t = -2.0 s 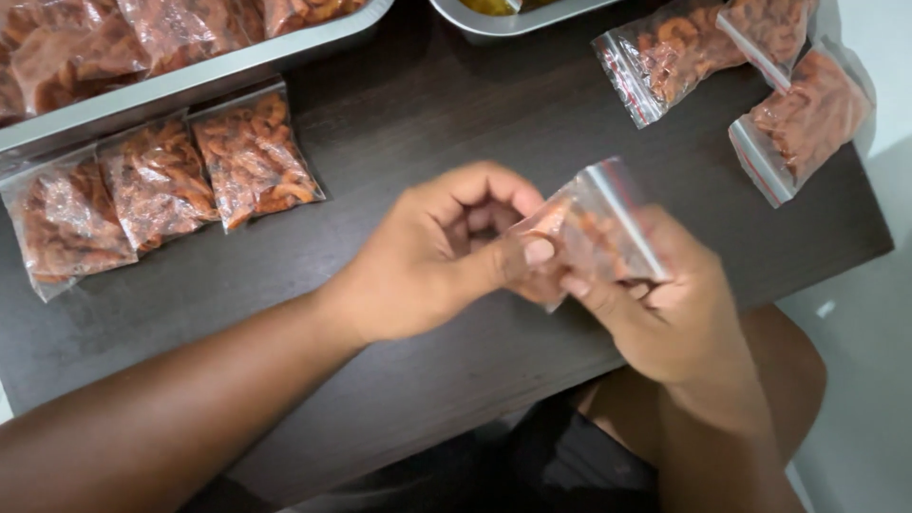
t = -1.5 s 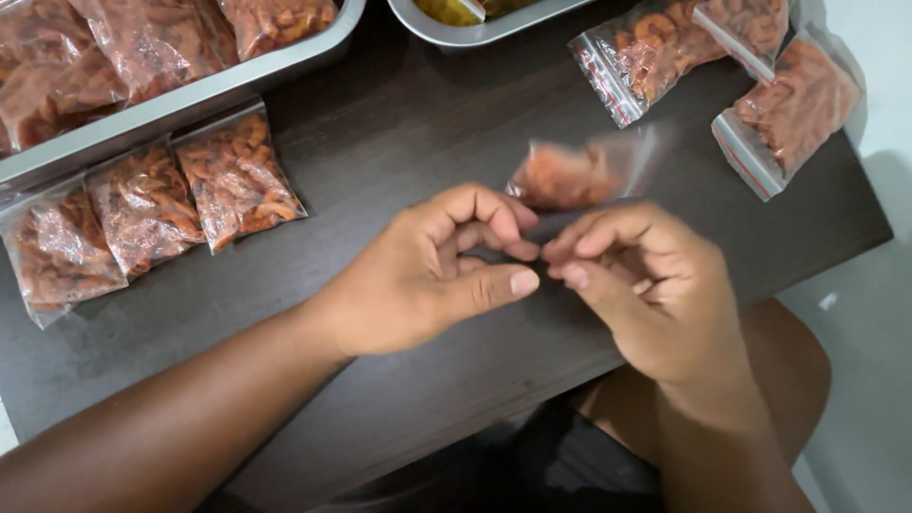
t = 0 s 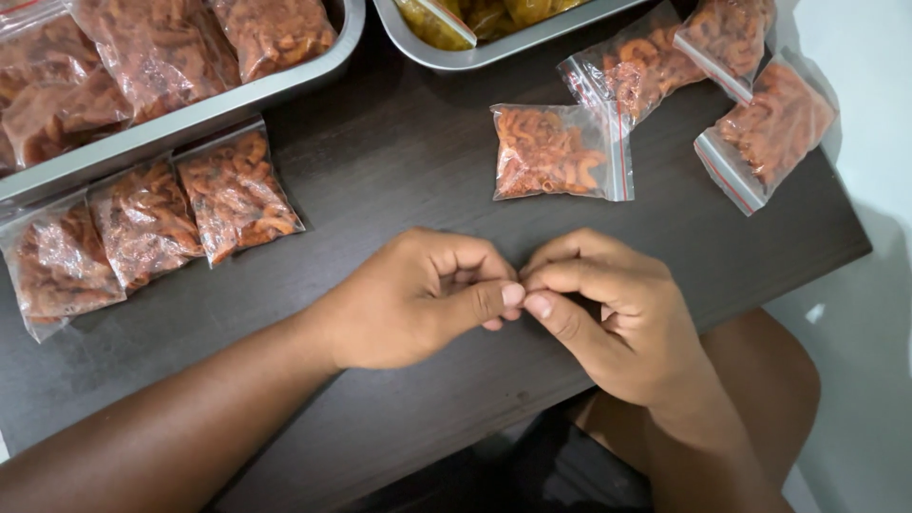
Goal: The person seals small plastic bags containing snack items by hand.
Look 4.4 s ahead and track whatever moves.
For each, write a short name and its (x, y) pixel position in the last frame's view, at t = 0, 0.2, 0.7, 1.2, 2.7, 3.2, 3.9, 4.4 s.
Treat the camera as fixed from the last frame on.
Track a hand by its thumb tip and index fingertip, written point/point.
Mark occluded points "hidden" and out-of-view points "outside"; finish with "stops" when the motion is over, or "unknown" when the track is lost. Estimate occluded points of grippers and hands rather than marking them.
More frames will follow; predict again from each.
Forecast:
small clear zip bag of orange snacks: (559, 151) (559, 151) (559, 151) (559, 151) (536, 293) (541, 295) (526, 302) (553, 305)
left hand: (519, 293)/(511, 313) (520, 298)/(518, 309) (521, 297)/(519, 307) (523, 296)/(518, 308) (532, 369)/(528, 265) (531, 322)/(526, 274) (529, 321)/(518, 285) (523, 330)/(528, 286)
right hand: (531, 297)/(521, 297) (531, 295)/(531, 289) (530, 294)/(531, 286) (531, 294)/(532, 287) (541, 373)/(539, 250) (541, 335)/(555, 316) (540, 341)/(557, 302) (582, 345)/(614, 211)

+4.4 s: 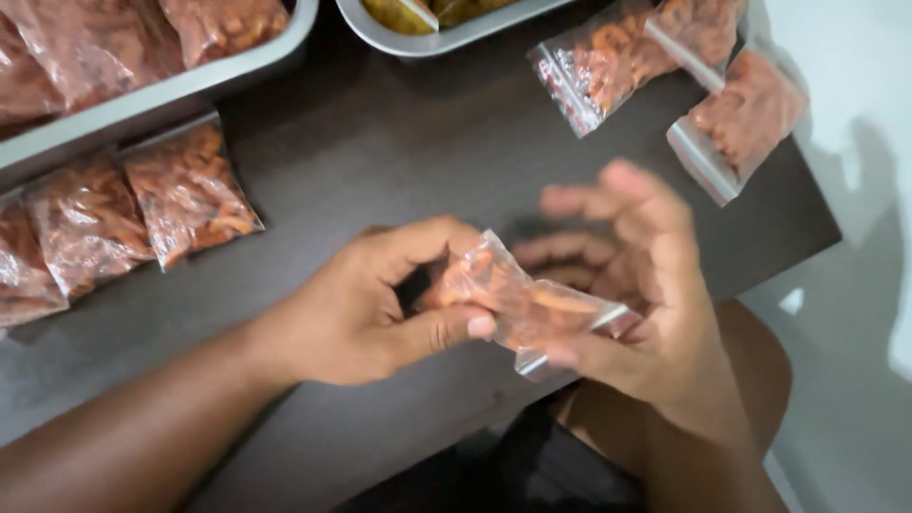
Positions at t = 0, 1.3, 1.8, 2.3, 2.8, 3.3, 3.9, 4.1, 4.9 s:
small clear zip bag of orange snacks: (520, 302) (516, 276) (503, 306) (509, 303) (493, 293) (481, 298) (484, 293) (492, 279) (517, 281)
left hand: (491, 328)/(496, 283) (484, 301)/(491, 257) (482, 317)/(488, 212) (497, 325)/(505, 284) (499, 322)/(511, 257) (498, 311)/(502, 245) (491, 296)/(499, 284) (498, 322)/(502, 232) (497, 330)/(506, 294)
right hand: (552, 342)/(583, 204) (545, 303)/(558, 222) (513, 329)/(518, 273) (526, 306)/(521, 270) (524, 309)/(528, 268) (517, 293)/(511, 281) (514, 307)/(522, 248) (523, 292)/(505, 277) (521, 318)/(553, 197)

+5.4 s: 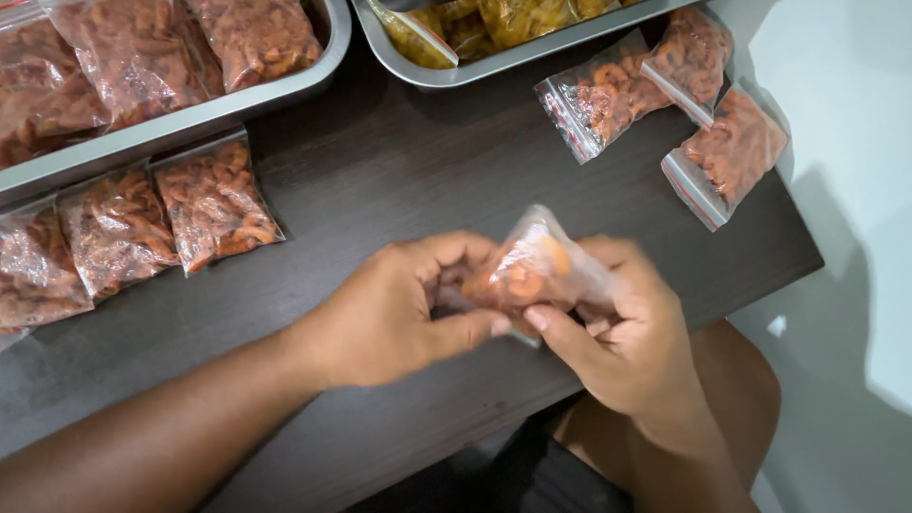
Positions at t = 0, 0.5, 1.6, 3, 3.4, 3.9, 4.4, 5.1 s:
small clear zip bag of orange snacks: (533, 275) (521, 301) (513, 317) (527, 283) (521, 314) (538, 278) (528, 278) (536, 279)
left hand: (507, 328)/(513, 303) (508, 337)/(491, 328) (510, 347)/(518, 305) (505, 311)/(510, 291) (507, 310)/(510, 272) (511, 338)/(502, 298) (501, 326)/(507, 301) (511, 338)/(520, 245)
right hand: (535, 320)/(568, 251) (552, 323)/(590, 204) (547, 307)/(560, 250) (542, 301)/(556, 252) (537, 300)/(548, 267) (562, 294)/(577, 251) (550, 298)/(576, 219) (555, 300)/(569, 256)

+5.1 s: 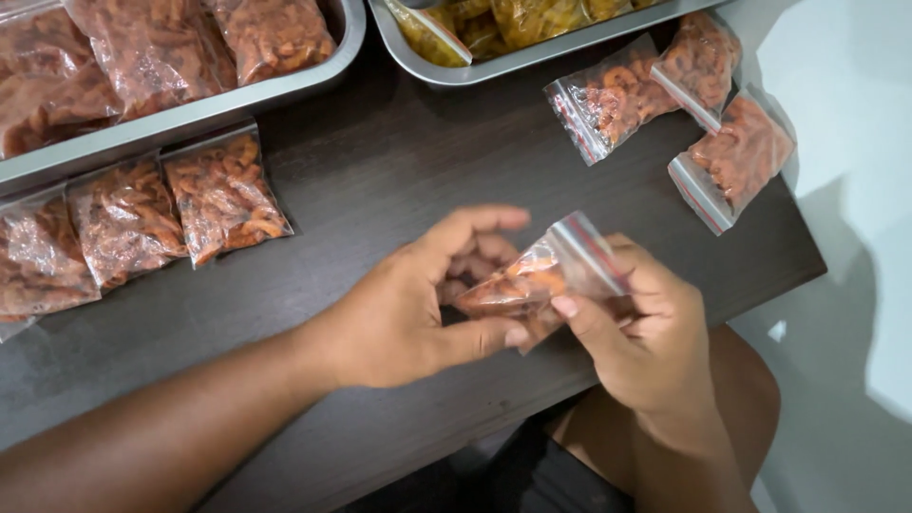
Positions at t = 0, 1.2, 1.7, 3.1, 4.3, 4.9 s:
small clear zip bag of orange snacks: (542, 281) (547, 271) (541, 290) (524, 306) (528, 301) (677, 224)
left hand: (516, 340)/(526, 247) (508, 309)/(520, 245) (506, 295)/(518, 258) (519, 324)/(525, 283) (513, 316)/(512, 288) (509, 316)/(501, 197)
right hand: (560, 302)/(574, 259) (551, 303)/(564, 293) (555, 303)/(565, 237) (555, 293)/(567, 268) (540, 313)/(541, 260) (692, 227)/(676, 238)

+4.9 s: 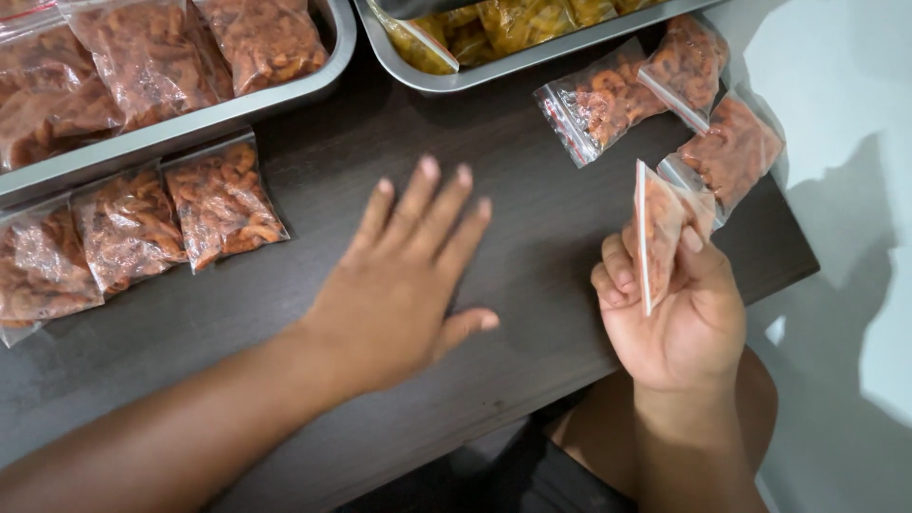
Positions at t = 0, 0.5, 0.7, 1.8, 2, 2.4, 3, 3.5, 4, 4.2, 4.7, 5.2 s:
small clear zip bag of orange snacks: (667, 232) (673, 232) (665, 230) (544, 293) (546, 291) (542, 285) (535, 289) (530, 294) (547, 315) (533, 300) (524, 298) (534, 302)
left hand: (504, 325)/(493, 208) (488, 313)/(472, 200) (511, 440)/(524, 342) (536, 312)/(529, 298) (533, 313)/(536, 283) (532, 307)/(534, 283) (526, 298)/(537, 285) (521, 293)/(531, 271) (523, 294)/(533, 271) (517, 286)/(539, 268) (514, 279)/(530, 270) (530, 307)/(542, 284)
right hand: (682, 235)/(667, 246) (686, 242)/(672, 248) (684, 240)/(678, 254) (562, 313)/(553, 243) (570, 316)/(554, 250) (588, 304)/(561, 248) (550, 297)/(554, 260) (558, 291)/(543, 297) (572, 271)/(549, 262) (554, 276)/(550, 235) (554, 308)/(537, 237) (559, 286)/(541, 260)

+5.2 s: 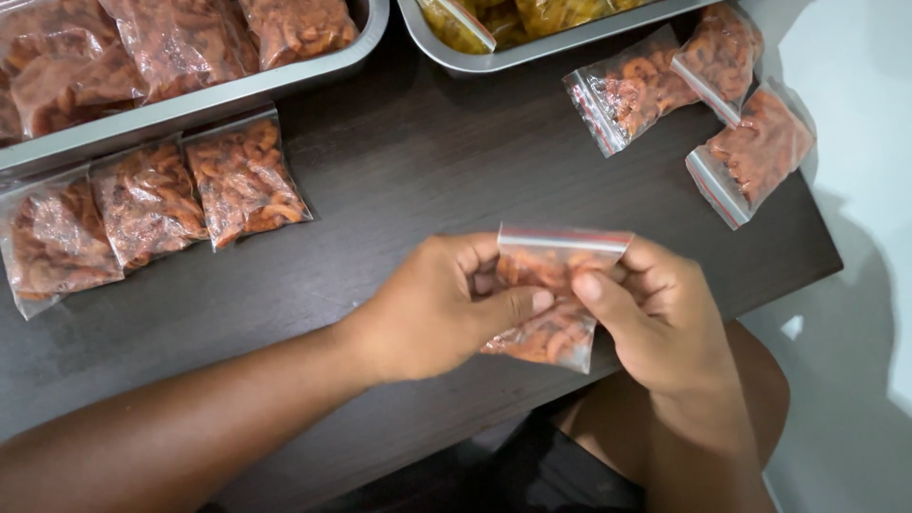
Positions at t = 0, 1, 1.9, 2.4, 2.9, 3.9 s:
small clear zip bag of orange snacks: (553, 296) (561, 308) (569, 299) (567, 295) (563, 260) (551, 308)
left hand: (550, 302)/(562, 278) (532, 246)/(538, 303) (563, 344)/(542, 317) (549, 322)/(557, 293) (543, 287)/(547, 250) (548, 299)/(553, 287)
right hand: (580, 281)/(560, 254) (615, 246)/(610, 320) (592, 278)/(593, 252) (580, 293)/(580, 222) (582, 299)/(590, 277) (583, 291)/(587, 256)

